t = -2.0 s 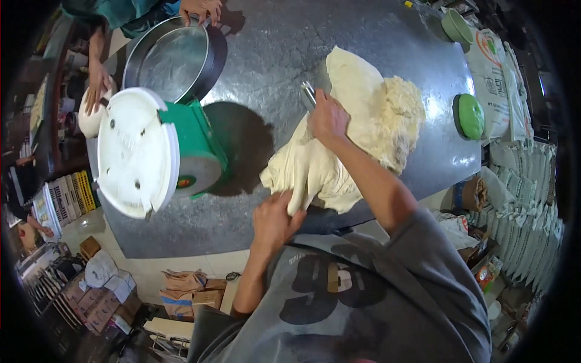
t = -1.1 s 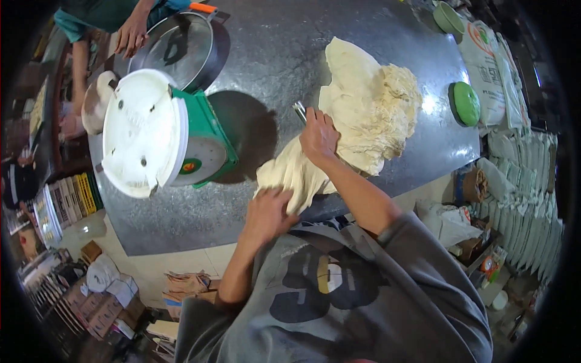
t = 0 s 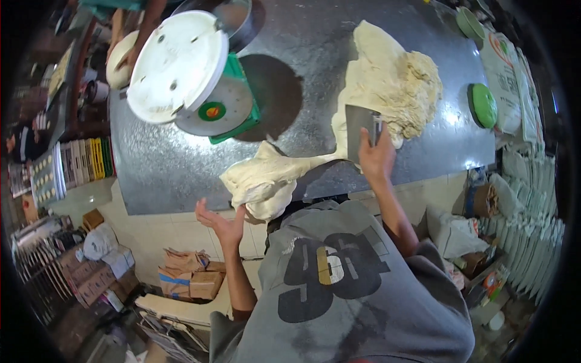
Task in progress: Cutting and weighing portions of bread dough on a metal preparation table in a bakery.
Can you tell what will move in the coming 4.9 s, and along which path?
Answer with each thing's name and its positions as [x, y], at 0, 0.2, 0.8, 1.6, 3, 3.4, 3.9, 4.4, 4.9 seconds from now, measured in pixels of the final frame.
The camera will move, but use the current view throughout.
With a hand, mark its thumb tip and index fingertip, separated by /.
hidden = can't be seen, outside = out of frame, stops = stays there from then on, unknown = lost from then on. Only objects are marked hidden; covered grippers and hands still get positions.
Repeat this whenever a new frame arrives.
metal dough scraper: [363, 129] [329, 143] [353, 117] [400, 64] [337, 130] [360, 149] [370, 161] [385, 173] [384, 188]
large dough portion: [261, 183] [265, 182] [265, 163] [152, 78] [154, 95] stops
small dough piece: hidden hidden hidden hidden [349, 156] [341, 173] [300, 182] [115, 45] hidden
left hand: [234, 205]/[207, 198] [247, 205]/[231, 190] [251, 246]/[211, 206] [118, 109]/[78, 133] [358, 169]/[349, 164] [342, 185]/[336, 179] [294, 208]/[259, 180] [125, 53]/[102, 41] [349, 135]/[339, 110]
right hand: [360, 129]/[371, 120] [332, 149]/[341, 140] [277, 142]/[267, 114] [402, 58]/[413, 53] [347, 132]/[342, 124] [367, 154]/[365, 142] [367, 164]/[371, 153] [384, 170]/[389, 166] [385, 185]/[389, 175]

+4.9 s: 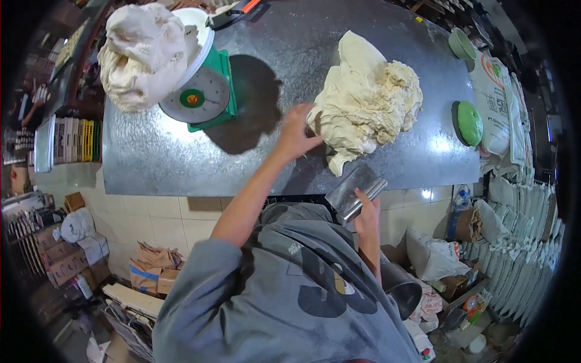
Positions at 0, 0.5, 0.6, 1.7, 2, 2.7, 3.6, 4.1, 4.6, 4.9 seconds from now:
metal dough scraper: [356, 193] [320, 130] [310, 138] [347, 161] [337, 115] [334, 139] [332, 148] [361, 177] [375, 157] [339, 150]
small dough piece: hidden hidden hidden hidden [327, 131] [311, 150] [130, 20] hidden hidden hidden
left hand: [322, 134]/[314, 108] [317, 145]/[311, 142] [310, 151]/[304, 150] [244, 102]/[235, 88] [329, 136]/[321, 118] [299, 165]/[296, 161] [110, 13]/[93, 1] [305, 133]/[293, 121] [348, 158]/[345, 147] [339, 168]/[340, 163]
right hand: [357, 189]/[363, 181] [325, 140]/[328, 130] [319, 142]/[320, 132] [347, 166]/[355, 162] [345, 126]/[348, 118] [340, 146]/[343, 134] [325, 154]/[334, 152] [358, 177]/[365, 177] [378, 161]/[382, 149] [348, 155]/[346, 145]

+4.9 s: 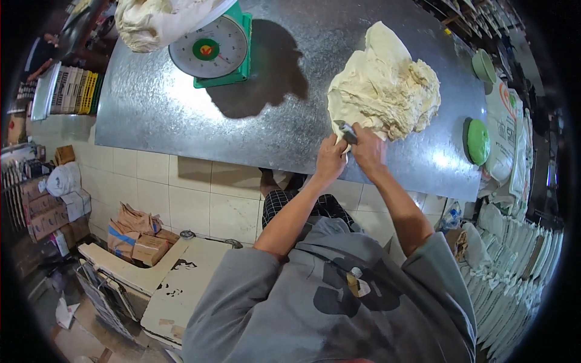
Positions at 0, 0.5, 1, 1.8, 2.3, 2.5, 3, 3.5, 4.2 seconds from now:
metal dough scraper: [347, 132] [357, 141] [345, 161] [339, 168] [373, 190] [371, 181] [291, 129] [201, 71] [175, 63]
large dough portion: [163, 20] [163, 20] [163, 20] [163, 20] [163, 20] [163, 20] [163, 20] [152, 1] [129, 6]
small dough piece: [341, 140] [294, 152] outside hidden hidden hidden hidden hidden hidden
left hand: [343, 152]/[344, 147] [292, 168]/[292, 160] unknown
right hand: [355, 139]/[355, 129] [355, 137]/[364, 130] [343, 156]/[351, 157] [336, 167]/[344, 164] [372, 186]/[377, 176] [373, 173]/[376, 166] [293, 126]/[300, 122] [217, 74]/[237, 60] [178, 68]/[196, 47]

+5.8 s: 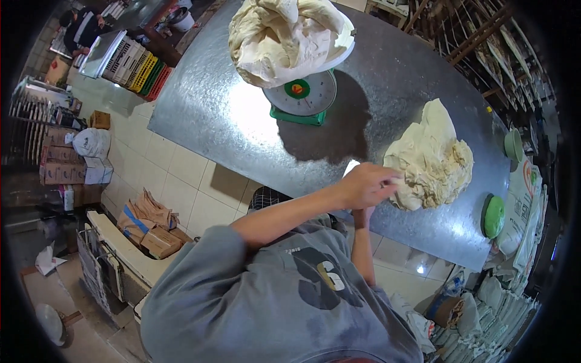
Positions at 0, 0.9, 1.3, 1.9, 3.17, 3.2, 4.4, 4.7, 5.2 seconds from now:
large dough portion: [283, 39] [239, 18] [195, 71] [195, 82] [208, 138] [215, 132] [175, 38] [201, 143] [210, 100]
left hand: [393, 190]/[395, 178] outside [202, 108]/[195, 106] [212, 71]/[207, 65] [197, 133]/[197, 139] [197, 122]/[196, 130] [145, 69]/[156, 56] [181, 135]/[187, 135] [180, 101]/[178, 104]
right hand: [359, 186]/[372, 174] outside [159, 91]/[164, 81] [215, 73]/[235, 62] [226, 124]/[241, 125] [231, 114]/[247, 115] [154, 58]/[174, 49] [210, 146]/[227, 152] [230, 96]/[252, 89]

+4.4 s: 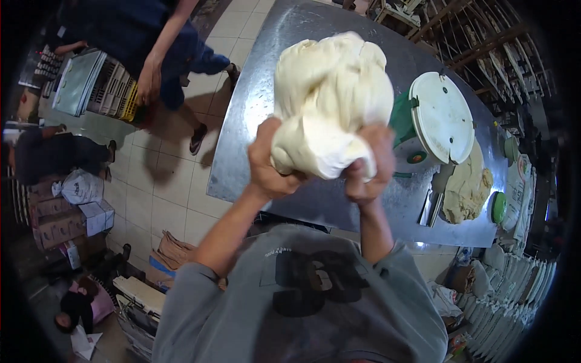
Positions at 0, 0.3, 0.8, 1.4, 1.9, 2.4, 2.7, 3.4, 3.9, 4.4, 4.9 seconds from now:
metal dough scraper: [430, 209] [430, 209] [430, 209] [430, 209] [430, 209] [424, 208] [474, 199] [478, 150] [472, 186] [473, 171] [492, 180]
large dough portion: [330, 104] [309, 212] [294, 153] [312, 44] [327, 30] stops
large dough portion: hidden hidden hidden hidden hidden hidden hidden hidden [462, 203] [453, 189] [461, 200]
left hand: [315, 171]/[296, 129] [300, 216]/[289, 206] [265, 162]/[248, 159] [244, 41]/[266, 37] [278, 139]/[280, 148] [399, 196]/[397, 199] [464, 194]/[461, 195] [469, 159]/[464, 155] [433, 228]/[431, 221] [457, 185]/[455, 175] [448, 211]/[449, 200]
right hand: [348, 161]/[355, 136] [328, 217]/[340, 217] [336, 156]/[350, 144] [367, 21]/[360, 18] [357, 187]/[363, 186] [412, 217]/[419, 217] [464, 203]/[470, 203] [472, 159]/[474, 156] [464, 194]/[465, 188] [465, 184]/[467, 178] [485, 184]/[487, 183]

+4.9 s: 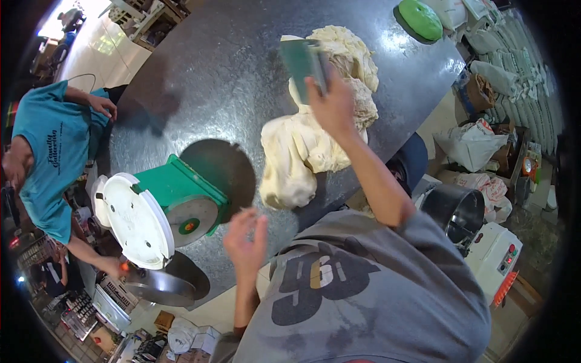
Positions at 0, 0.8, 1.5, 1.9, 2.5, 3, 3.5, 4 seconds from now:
metal dough scraper: [304, 68] [287, 114] [300, 142] [307, 142] [314, 278] [313, 304] [278, 315] [289, 300]
large dough portion: [295, 159] [292, 203] [285, 212] [266, 242] [252, 249] [251, 255] stops
left hand: [269, 223]/[257, 211] [294, 256]/[285, 241] [292, 209]/[289, 188] [257, 267]/[248, 257] [249, 261]/[232, 255] [293, 292]/[294, 291] [251, 305]/[255, 302] [236, 307]/[242, 309]
right hand: [309, 81]/[317, 68] [297, 122]/[296, 107] [318, 152]/[315, 139] [318, 142]/[325, 133] [318, 260]/[321, 251] [317, 288]/[319, 279] [285, 303]/[285, 292] [297, 292]/[299, 280]

